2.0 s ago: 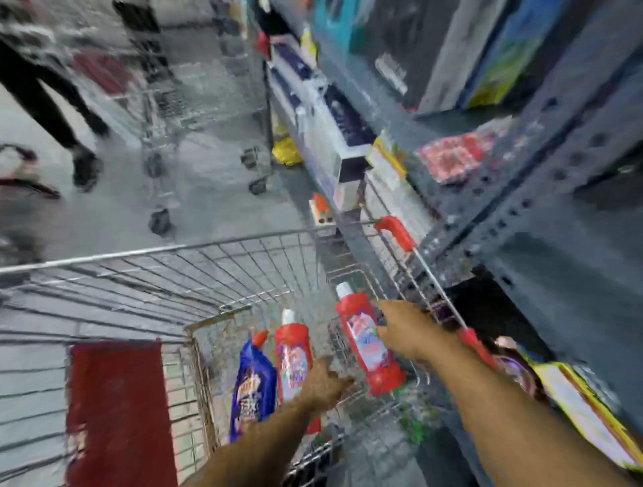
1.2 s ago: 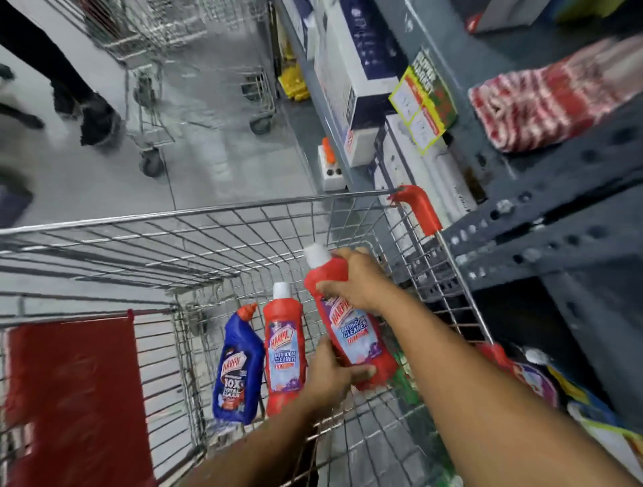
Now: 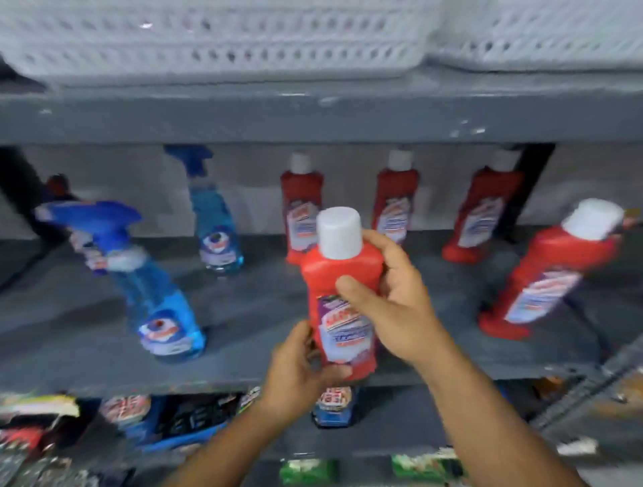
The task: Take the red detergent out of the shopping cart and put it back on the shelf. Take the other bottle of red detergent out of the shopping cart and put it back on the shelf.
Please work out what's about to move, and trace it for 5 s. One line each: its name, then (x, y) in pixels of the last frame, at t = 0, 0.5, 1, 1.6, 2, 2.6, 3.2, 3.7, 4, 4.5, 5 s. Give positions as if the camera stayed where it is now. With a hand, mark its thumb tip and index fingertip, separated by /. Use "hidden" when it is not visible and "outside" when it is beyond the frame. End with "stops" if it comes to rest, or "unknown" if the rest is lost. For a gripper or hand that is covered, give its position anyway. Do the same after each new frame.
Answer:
red Harpic bottle with white cap: (343, 301) (463, 274) hidden hidden hidden hidden hidden (446, 283) stops
red Harpic bottle with white cap: outside outside outside outside outside outside outside (337, 294) (364, 280) hidden hidden
left hand: (352, 374)/(333, 327) (440, 337)/(430, 299) (114, 451)/(99, 431) outside outside outside outside (338, 362)/(316, 331) (352, 340)/(331, 306) outside outside
right hand: (337, 286)/(348, 238) (471, 269)/(475, 225) unknown

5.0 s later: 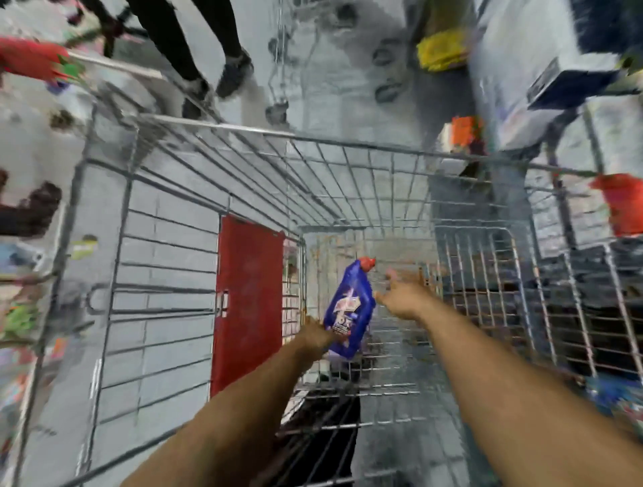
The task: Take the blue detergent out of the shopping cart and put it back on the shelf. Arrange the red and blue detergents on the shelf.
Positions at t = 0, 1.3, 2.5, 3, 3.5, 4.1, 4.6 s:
blue Harpic bottle with orange cap: (349, 309) outside outside stops
left hand: (341, 341)/(331, 339) outside outside unknown

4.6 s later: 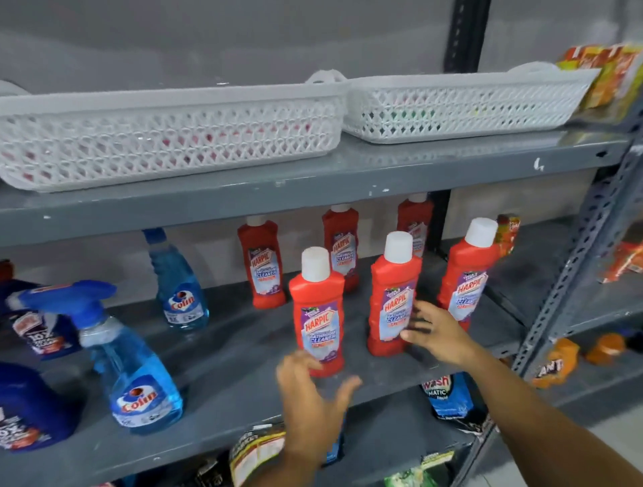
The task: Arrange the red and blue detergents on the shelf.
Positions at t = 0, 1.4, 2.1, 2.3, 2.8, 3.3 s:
red Harpic bottle with white cap: (394, 298) (376, 301) stops
red Harpic bottle with white cap: (318, 316) (286, 319) (278, 323) stops
left hand: (358, 379)/(326, 360) (281, 373)/(259, 338) (341, 419)/(355, 375) (441, 356)/(426, 317) (451, 357)/(432, 318) (124, 465)/(95, 427)
right hand: (401, 337)/(401, 306) (302, 391)/(311, 341) (425, 364)/(432, 341) (465, 330)/(469, 296) (474, 348)/(470, 315) (202, 454)/(195, 397)

